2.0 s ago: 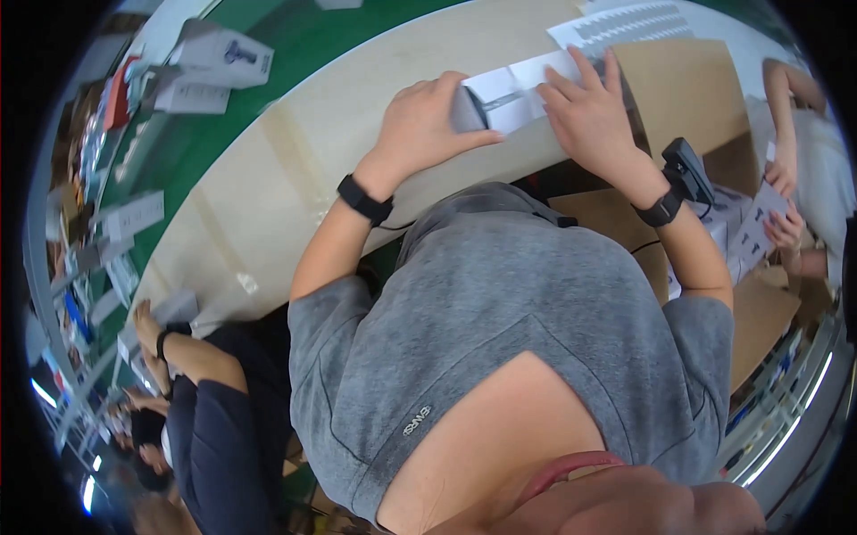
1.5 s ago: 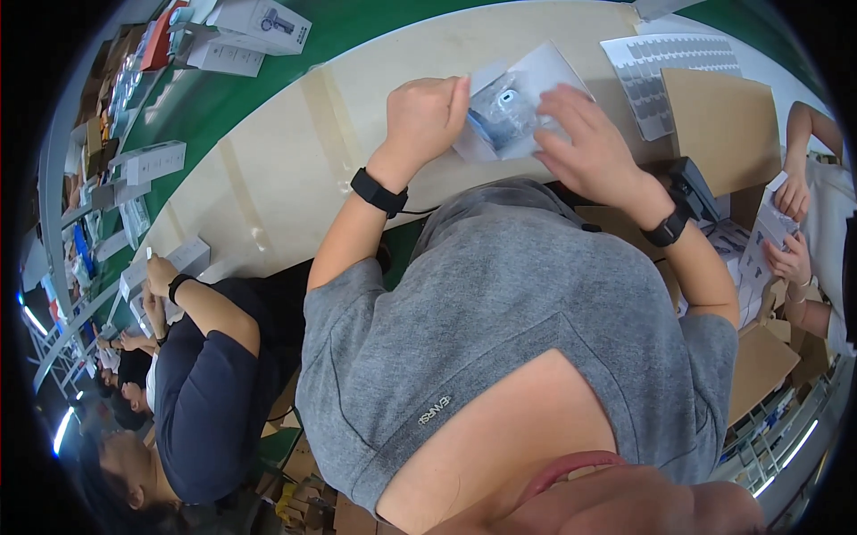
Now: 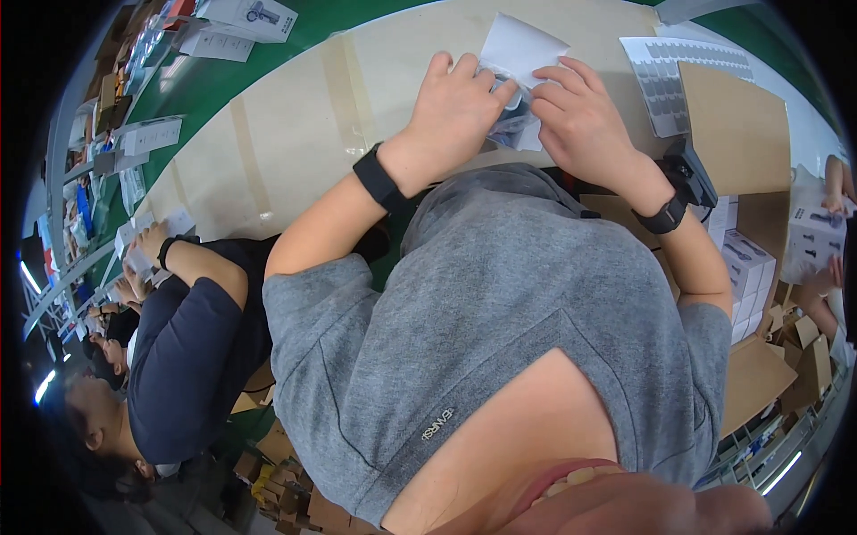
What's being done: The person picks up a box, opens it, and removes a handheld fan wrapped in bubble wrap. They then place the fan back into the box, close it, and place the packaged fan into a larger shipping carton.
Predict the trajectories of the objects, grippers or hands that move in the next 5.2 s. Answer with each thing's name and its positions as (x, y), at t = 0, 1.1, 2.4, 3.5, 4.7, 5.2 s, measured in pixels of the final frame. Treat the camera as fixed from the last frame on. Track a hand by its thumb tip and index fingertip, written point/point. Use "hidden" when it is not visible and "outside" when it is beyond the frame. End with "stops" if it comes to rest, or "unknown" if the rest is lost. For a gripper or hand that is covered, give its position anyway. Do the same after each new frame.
white product box with fan: (516, 104) outside outside stops
white product box: hidden hidden (737, 254) (546, 129) (617, 86) (598, 61)
left hand: (490, 109)/(508, 93) outside (678, 244)/(718, 179) (562, 155)/(593, 77) (614, 93)/(614, 63) (575, 26)/(562, 35)
right hand: (552, 120)/(544, 111) (682, 68)/(693, 18) (713, 284)/(749, 257) (596, 143)/(582, 79) (658, 70)/(656, 47) (636, 114)/(634, 92)

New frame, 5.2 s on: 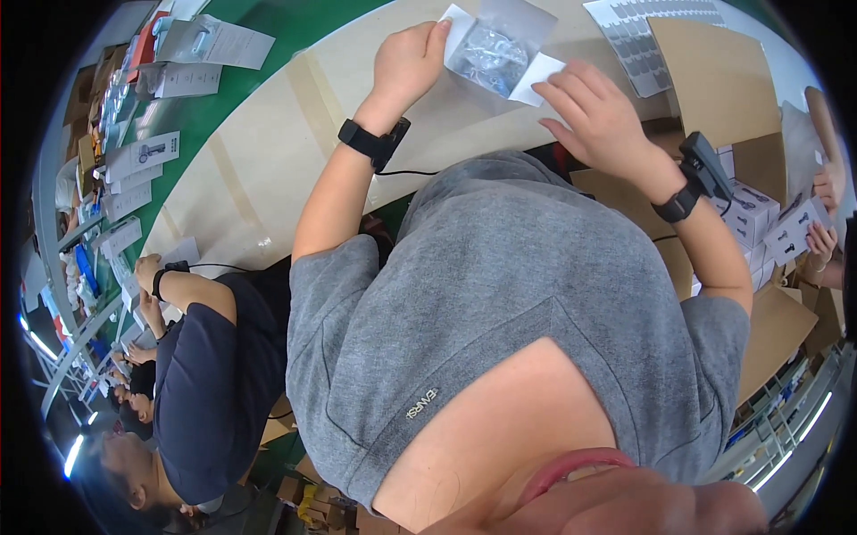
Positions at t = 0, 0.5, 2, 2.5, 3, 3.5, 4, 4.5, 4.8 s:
white product box: (490, 64) (513, 57) (705, 122) (677, 113) (638, 86) (640, 116) (516, 37) (427, 1) outside
bubble-wrapped handheld fan: (490, 56) (512, 54) (726, 123) (703, 117) (671, 77) (692, 76) outside outside outside
left hand: (452, 29)/(447, 43) (503, 55)/(496, 45) (698, 149)/(706, 135) (672, 160)/(699, 73) (673, 143)/(648, 57) (644, 136)/(636, 67) (509, 16)/outside outside outside
right hand: (555, 119)/(541, 94) (538, 69)/(529, 56) (698, 152)/(725, 122) (698, 132)/(714, 104) (679, 90)/(691, 63) (726, 72)/(731, 44) unknown

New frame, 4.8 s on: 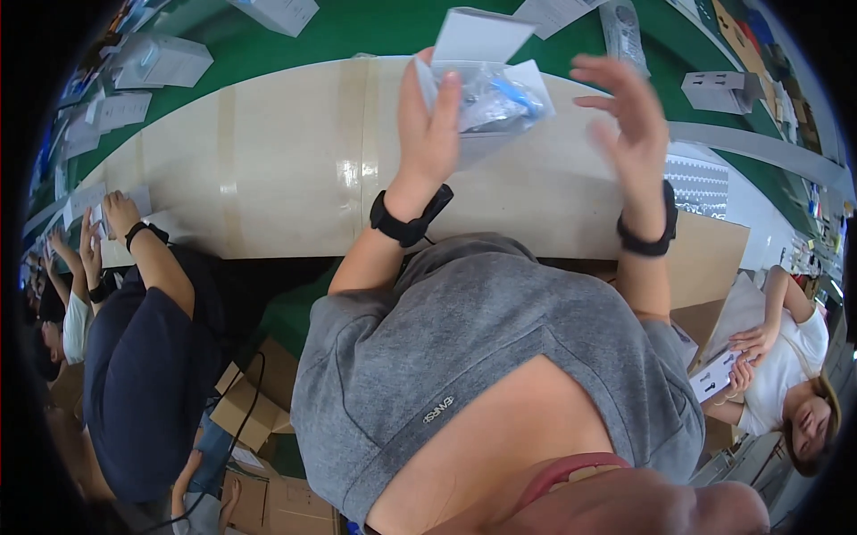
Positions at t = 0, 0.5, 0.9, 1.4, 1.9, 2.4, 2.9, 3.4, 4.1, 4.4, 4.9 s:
white product box: (485, 107) (474, 112) outside outside outside outside (604, 202) (630, 507) (566, 491) (568, 458) hidden
left hand: (449, 74)/(442, 51) (394, 109)/(414, 57) outside (616, 327)/(602, 334) (590, 360)/(587, 353) (408, 21)/(337, 36) (595, 236)/(610, 153) (626, 365)/(616, 354) (579, 302)/(576, 296) (572, 288)/(568, 278) (584, 342)/(578, 328)
right hand: (607, 98)/(609, 52) (688, 228)/(667, 190) (698, 329)/(694, 317) (662, 399)/(664, 396) (639, 376)/(665, 374) (668, 360)/(689, 353) (687, 328)/(739, 284) outside (583, 486)/(570, 490) (573, 462)/(565, 458) (648, 505)/(658, 510)

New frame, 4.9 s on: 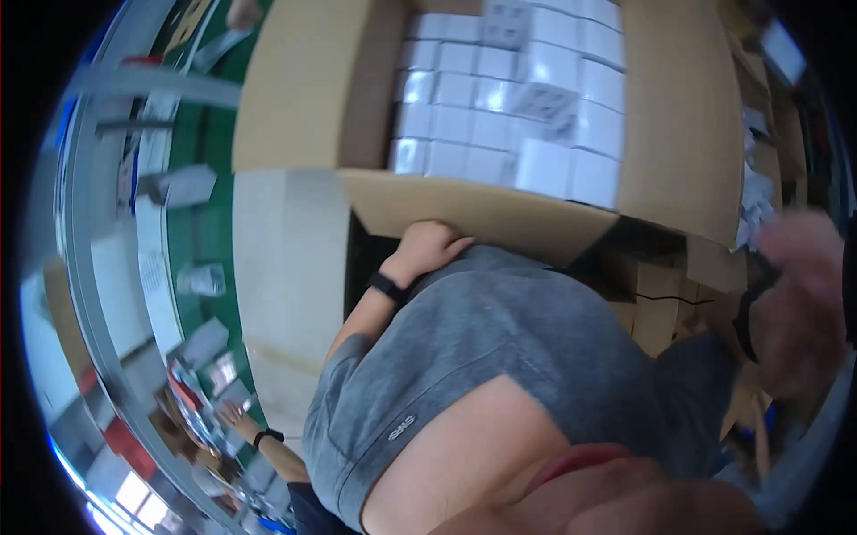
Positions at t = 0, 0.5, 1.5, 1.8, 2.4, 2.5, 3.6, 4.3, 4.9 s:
white product box with fan: (544, 169) (544, 169) (261, 233) (247, 255) (295, 240) (299, 239) (273, 165) (267, 158) (276, 147)
left hand: (471, 242)/(460, 244) (355, 281)/(351, 268) (336, 209)/(252, 179) (295, 244)/(271, 177) (328, 229)/(335, 183) (330, 226)/(338, 185) (312, 170)/(299, 137) (276, 156)/(287, 164) (305, 148)/(288, 142)
right hand: (798, 276)/(840, 239) (598, 109)/(595, 49) (288, 190)/(243, 137) (296, 212)/(240, 211) (334, 204)/(310, 197) (340, 202)/(319, 195) (275, 129)/(285, 123) (312, 143)/(296, 143) (303, 127)/(294, 134)

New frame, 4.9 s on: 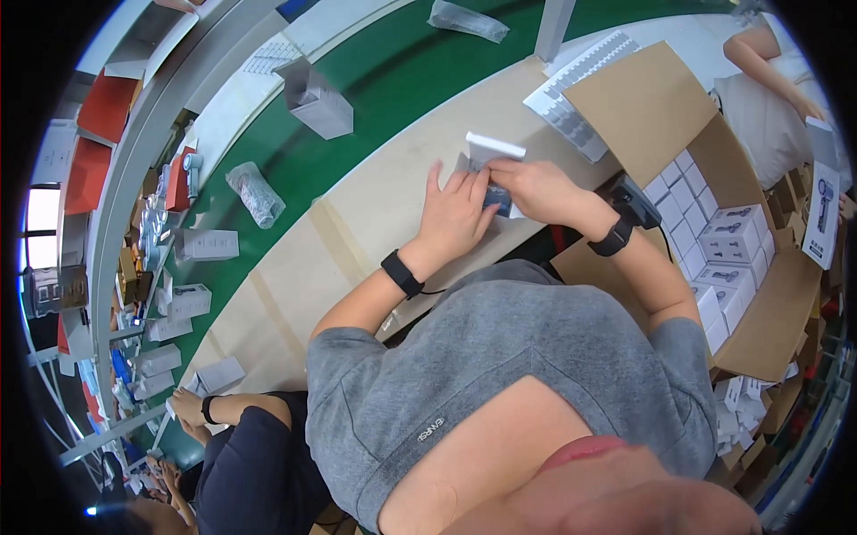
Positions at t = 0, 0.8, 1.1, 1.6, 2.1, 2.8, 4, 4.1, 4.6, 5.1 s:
white product box with fan: (493, 191) (518, 203) (508, 207) (497, 226) (366, 91) (307, 133) stops
white product box with fan: hidden hidden hidden hidden hidden (743, 256) (734, 237) (734, 216) (627, 250) (585, 253)
left hand: (495, 201)/(488, 177) (513, 208)/(514, 192) (499, 216)/(501, 187) (462, 230)/(453, 184) (364, 84)/(342, 87) (637, 286)/(630, 295) (697, 271)/(730, 216) (708, 274)/(745, 215) (627, 264)/(641, 225) (580, 265)/(600, 242)
right hand: (514, 182)/(500, 178) (554, 217)/(549, 216) (559, 214)/(555, 210) (528, 247)/(523, 198) (716, 194)/(736, 155) (732, 274)/(737, 264) (742, 258)/(761, 228) (748, 233)/(766, 206) (673, 262)/(695, 199) (633, 260)/(643, 251)

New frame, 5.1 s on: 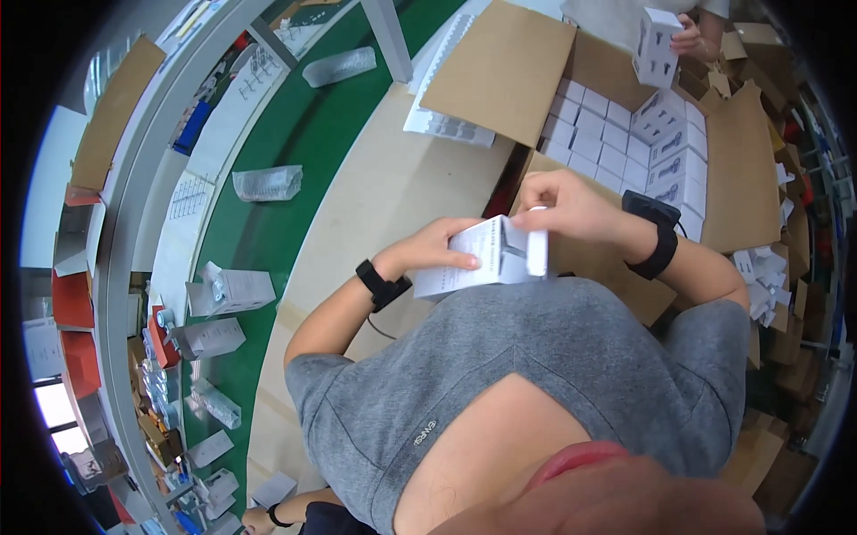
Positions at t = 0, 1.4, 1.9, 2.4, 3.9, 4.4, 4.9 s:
white product box with fan: (479, 257) (375, 200) (389, 216) (392, 213) (356, 187) (277, 194) (272, 194)
left hand: (483, 269)/(496, 236) (353, 211)/(361, 226) (359, 202)/(355, 205) (406, 220)/(397, 217) (351, 214)/(328, 194) (272, 195)/(251, 208) (442, 187)/(441, 178)
right hand: (522, 233)/(530, 218) (440, 232)/(405, 222) (438, 212)/(432, 206) (423, 198)/(420, 192) (411, 203)/(385, 158) (653, 97)/(661, 80) (667, 218)/(691, 195)

